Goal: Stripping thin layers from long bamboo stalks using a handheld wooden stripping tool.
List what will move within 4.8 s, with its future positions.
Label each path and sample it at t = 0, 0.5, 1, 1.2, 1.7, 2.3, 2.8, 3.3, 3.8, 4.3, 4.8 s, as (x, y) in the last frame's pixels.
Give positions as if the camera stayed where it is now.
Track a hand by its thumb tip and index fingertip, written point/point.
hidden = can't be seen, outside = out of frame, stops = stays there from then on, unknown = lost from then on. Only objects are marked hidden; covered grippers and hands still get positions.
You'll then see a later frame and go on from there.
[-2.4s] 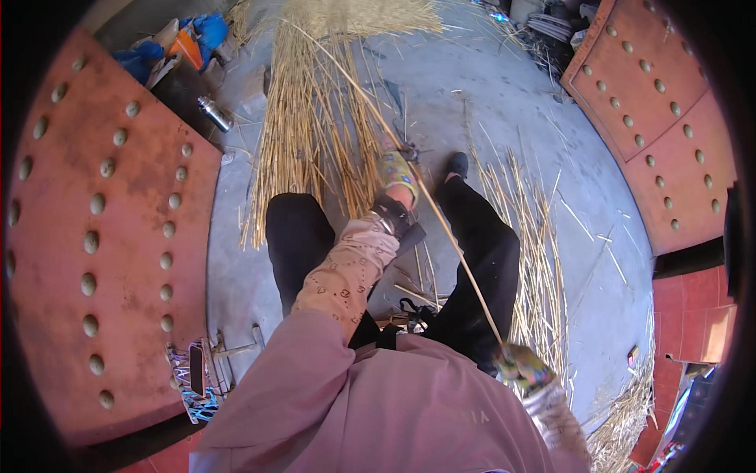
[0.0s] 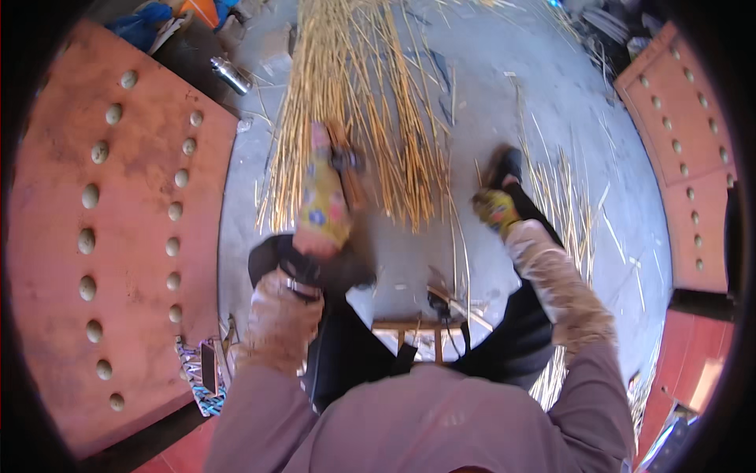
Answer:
wooden stripping tool: (346, 163) (329, 202) (419, 261) (439, 314) (398, 342) (406, 303) (452, 238) (491, 197) (505, 219) (505, 234) (458, 197)
long bamboo stalk: hidden (436, 123) (414, 129) (435, 174) (388, 177) (399, 177) (443, 177) (487, 191) (494, 190) (497, 206) (458, 193)
left hand: (321, 155)/(333, 161) (302, 169)/(344, 196) (405, 222)/(428, 253) (424, 276)/(449, 302) (380, 309)/(408, 322) (393, 271)/(412, 293) (431, 205)/(453, 229) (473, 172)/(488, 193) (489, 196)/(506, 217) (487, 207)/(504, 228) (437, 183)/(456, 202)
right hand: (474, 203)/(466, 202) (446, 213)/(447, 210) (438, 248)/(422, 237) (437, 220)/(415, 219) (391, 154)/(371, 155) (409, 189)/(401, 202) (496, 203)/(482, 207) (534, 393)/(525, 391) (528, 289)/(518, 298) (534, 346)/(518, 352) (528, 385)/(514, 383)

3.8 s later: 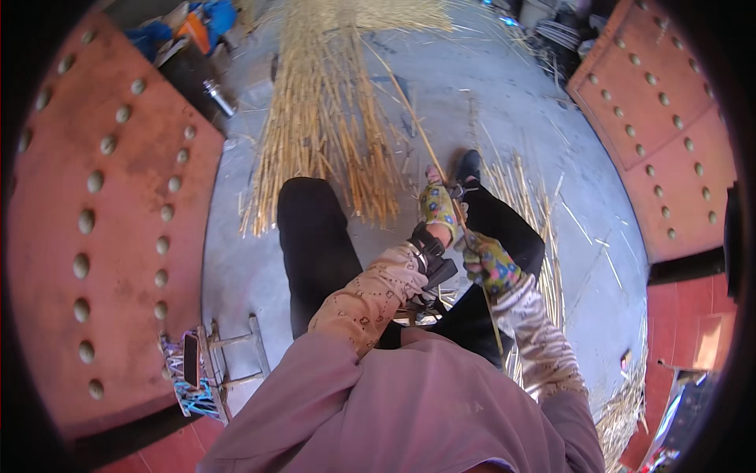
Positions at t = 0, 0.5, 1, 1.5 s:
wooden stripping tool: (451, 193) (452, 203) (408, 179) (407, 161)
long bamboo stalk: (436, 166) (438, 176) (404, 170) (409, 161)
left hand: (434, 174)/(453, 192) (432, 181)/(451, 200) (389, 168)/(408, 184) (386, 155)/(405, 172)
right hand: (479, 244)/(472, 254) (497, 296)/(482, 306) (501, 342)/(488, 344) (499, 359)/(492, 363)

